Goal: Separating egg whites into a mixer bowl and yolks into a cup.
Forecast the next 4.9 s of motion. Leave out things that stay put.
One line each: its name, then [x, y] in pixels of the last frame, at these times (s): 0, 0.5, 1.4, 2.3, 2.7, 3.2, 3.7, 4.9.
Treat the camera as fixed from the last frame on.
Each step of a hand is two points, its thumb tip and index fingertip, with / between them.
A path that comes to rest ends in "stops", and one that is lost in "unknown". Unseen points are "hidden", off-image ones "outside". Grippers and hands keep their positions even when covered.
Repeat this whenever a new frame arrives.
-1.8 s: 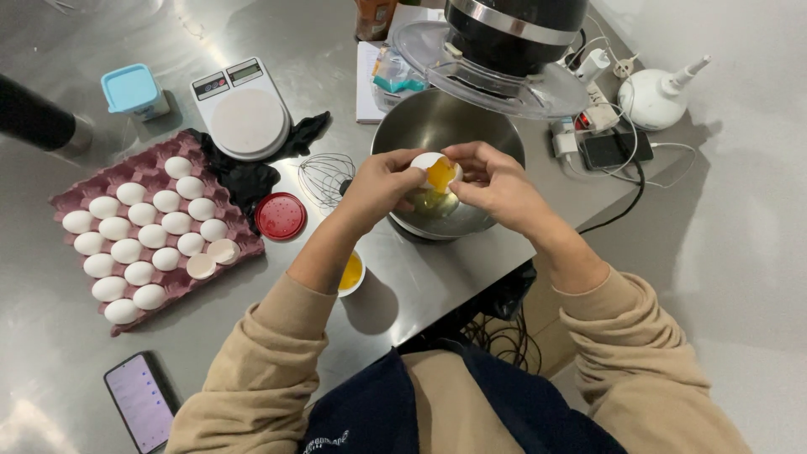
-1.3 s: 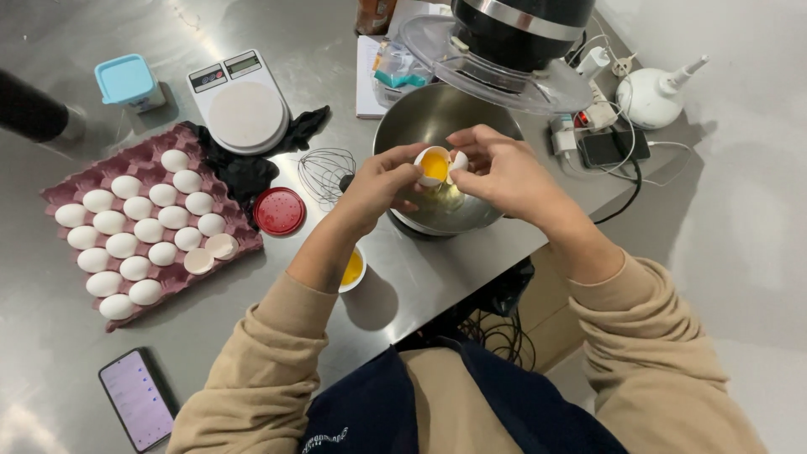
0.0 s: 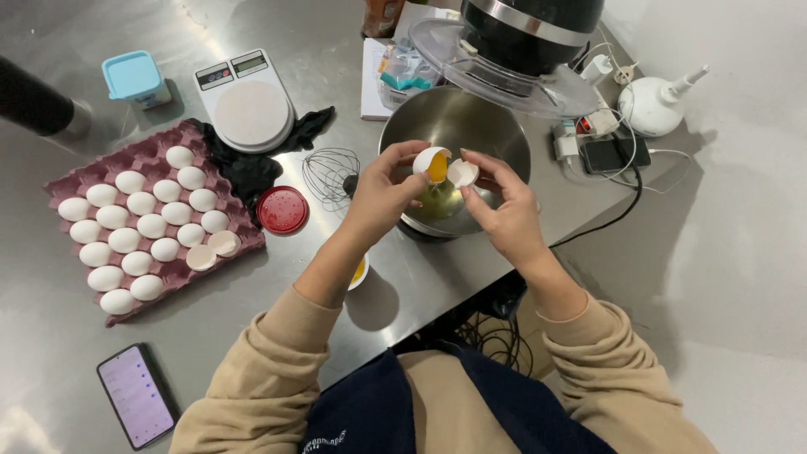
white eggshell half: [431, 164] [439, 166] [465, 162] [489, 147] [467, 154] [464, 164] [460, 170] [299, 273]
small white eggshell half: [463, 173] [463, 169] [464, 175] [484, 162] [483, 162] [481, 166] [479, 168] [368, 256]
left hand: [424, 178]/[426, 148] [436, 182]/[431, 152] [445, 187]/[444, 145] [454, 176]/[460, 128] [445, 185]/[450, 130] [444, 193]/[438, 153] [450, 198]/[441, 157] [337, 283]/[314, 249]
right hand: [464, 190]/[467, 155] [461, 188]/[470, 158] [463, 188]/[471, 163] [486, 178]/[495, 154] [488, 178]/[496, 153] [484, 184]/[493, 155] [481, 185]/[491, 158] [375, 270]/[360, 248]

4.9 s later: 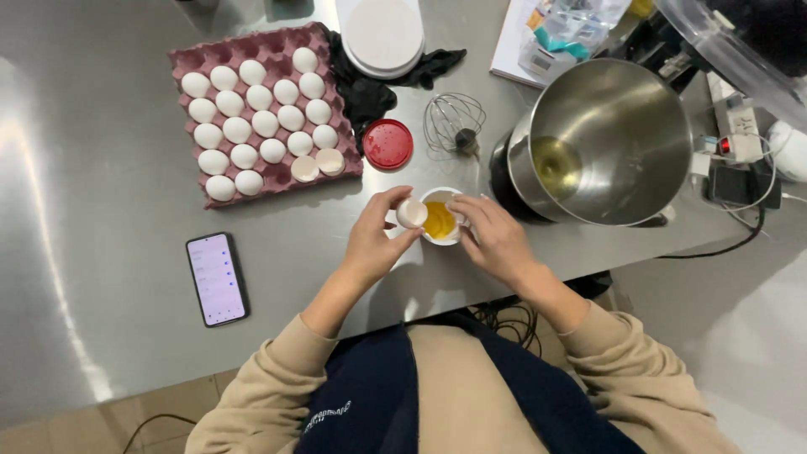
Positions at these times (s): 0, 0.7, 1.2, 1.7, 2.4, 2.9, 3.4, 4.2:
white eggshell half: [411, 213] [286, 171] [272, 175] stops
white egg: [248, 183] [248, 183] [267, 176] [339, 167] [695, 202] [684, 200] [678, 178] [603, 149]
left hand: [419, 232]/[406, 190] [325, 185]/[295, 153] [277, 195]/[269, 167] [348, 185]/[323, 135] [534, 220]/[533, 176] [523, 212]/[527, 187] [549, 193]/[567, 158] [568, 161]/[573, 122]
right hand: [461, 230]/[455, 203] [466, 207]/[478, 154] [470, 194]/[477, 153] [457, 227]/[460, 183] [646, 211]/[684, 190] [630, 210]/[667, 194] [619, 193]/[657, 166] [585, 169]/[587, 130]

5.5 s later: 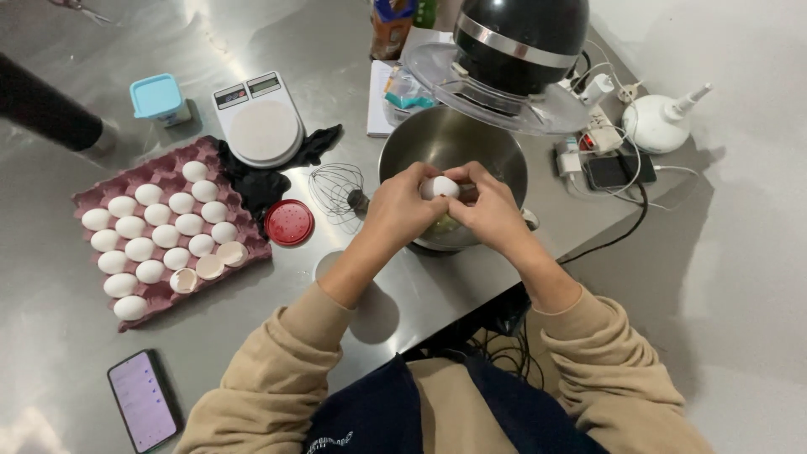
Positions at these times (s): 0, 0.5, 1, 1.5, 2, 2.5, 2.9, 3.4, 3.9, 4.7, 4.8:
white egg: [440, 189] [440, 187] [449, 187] [460, 183] [460, 186] [458, 193] [457, 195] [456, 195] [460, 189] [469, 190] [467, 194]
white eggshell half: hidden hidden [443, 166] [428, 153] [427, 184] [425, 189] [427, 194] [429, 199] [429, 195] stops
left hand: [445, 200]/[434, 175] [447, 198]/[438, 171] [444, 178]/[438, 146] [433, 171]/[434, 131] [424, 206]/[435, 169] [424, 209]/[436, 173] [429, 212]/[437, 176] [435, 218]/[437, 182] [429, 211]/[427, 177] [427, 206]/[426, 170] [427, 204]/[426, 170]
right hand: [444, 200]/[449, 178] [449, 199]/[452, 178] [465, 195]/[457, 174] [476, 193]/[469, 167] [474, 199]/[469, 173] [472, 200]/[466, 178] [469, 199]/[463, 179] [463, 202]/[460, 180] [462, 201]/[459, 172] [472, 209]/[460, 169] [471, 214]/[453, 174]

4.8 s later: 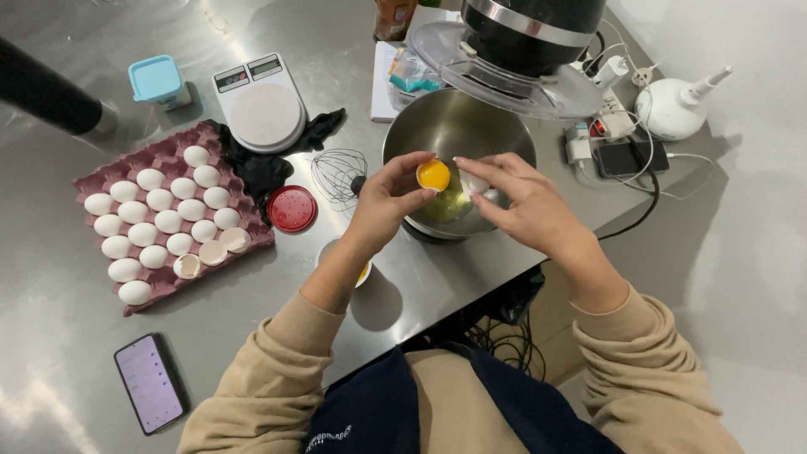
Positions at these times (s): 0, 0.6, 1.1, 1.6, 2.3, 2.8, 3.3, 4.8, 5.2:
white egg: [474, 180] [469, 194] [482, 169] [463, 159] [270, 264] [139, 283] stops
white eggshell half: [432, 177] [435, 168] [419, 176] [349, 254] hidden hidden hidden hidden hidden
white egg: [135, 293] [135, 293] [135, 293] [135, 293] [135, 293] [161, 284] [180, 278] [528, 183] [527, 191]
left hand: [432, 191]/[431, 155] [435, 186]/[431, 149] [416, 194]/[416, 152] [354, 265]/[359, 233] [347, 265]/[321, 223] [224, 276]/[181, 250] [209, 288]/[186, 268] [388, 239]/[390, 219] [398, 240]/[401, 224]
right hand: [477, 202]/[459, 160] [462, 213]/[449, 156] [482, 186]/[477, 137] [480, 173]/[480, 137] [356, 258]/[345, 227] [361, 243]/[357, 214] [377, 242]/[373, 217] [517, 197]/[539, 164] [513, 205]/[536, 177]

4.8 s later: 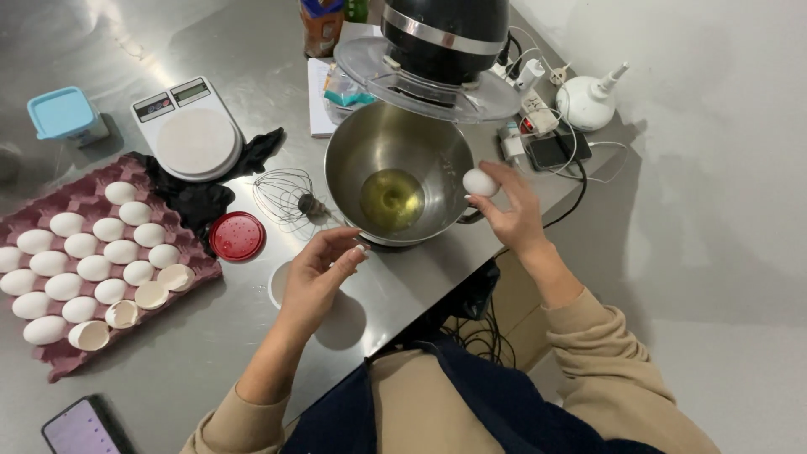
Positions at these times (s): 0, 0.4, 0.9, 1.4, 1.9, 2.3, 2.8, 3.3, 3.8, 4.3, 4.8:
white egg: [480, 182] [481, 190] [414, 189] [394, 173] [393, 181] [390, 181] [387, 180] [387, 178] [389, 180] [387, 181] [413, 180]
left hand: [355, 253]/[355, 233] [365, 252]/[366, 236] [414, 204]/[426, 166] [401, 185]/[397, 150] [395, 188]/[391, 160] [393, 188]/[388, 158] [393, 188]/[386, 159] [391, 183]/[387, 157] [394, 186]/[390, 165] [396, 183]/[390, 164] [410, 182]/[402, 180]
right hand: [473, 197]/[489, 164] [470, 205]/[487, 176] [433, 182]/[428, 159] [410, 185]/[404, 154] [403, 193]/[401, 161] [399, 192]/[401, 164] [397, 191]/[405, 168] [405, 192]/[401, 165] [399, 193]/[398, 168] [398, 193]/[400, 169] [414, 189]/[411, 169]

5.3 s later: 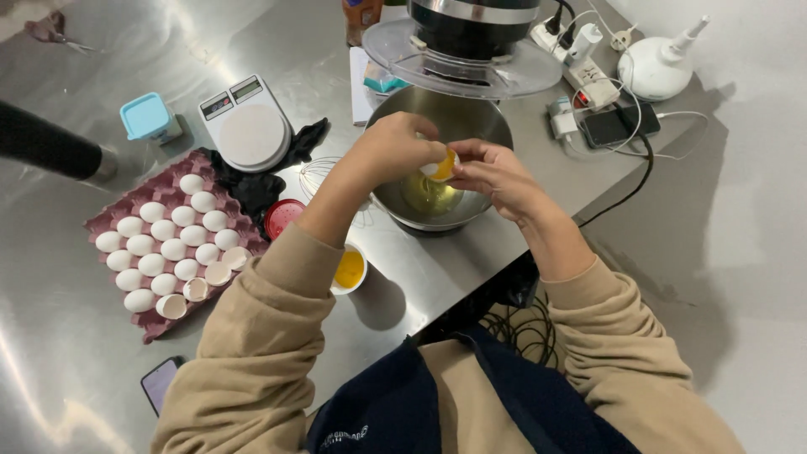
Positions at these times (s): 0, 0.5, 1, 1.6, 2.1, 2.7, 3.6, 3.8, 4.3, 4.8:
white egg: [443, 165] [443, 159] [452, 157] [447, 170] [444, 175] [444, 176] [460, 164] [451, 182] [438, 197] [444, 184]
white eggshell half: [429, 166] [414, 141] [394, 150] [409, 175] [412, 180] [419, 186] [414, 179] [408, 174] [408, 170] [415, 175]
left hand: [441, 154]/[430, 140] [412, 139]/[417, 117] [397, 170]/[406, 126] [409, 196]/[415, 156] [411, 201]/[419, 160] [422, 204]/[423, 167] [412, 197]/[411, 158] [409, 193]/[404, 155] [408, 188]/[400, 151] [410, 191]/[407, 152]
right hand: [456, 165]/[447, 150] [463, 162]/[450, 143] [468, 161]/[458, 140] [461, 176]/[450, 150] [456, 181]/[445, 157] [451, 185]/[445, 161] [464, 185]/[450, 153] [455, 199]/[431, 164] [443, 216]/[420, 164] [448, 202]/[427, 148]

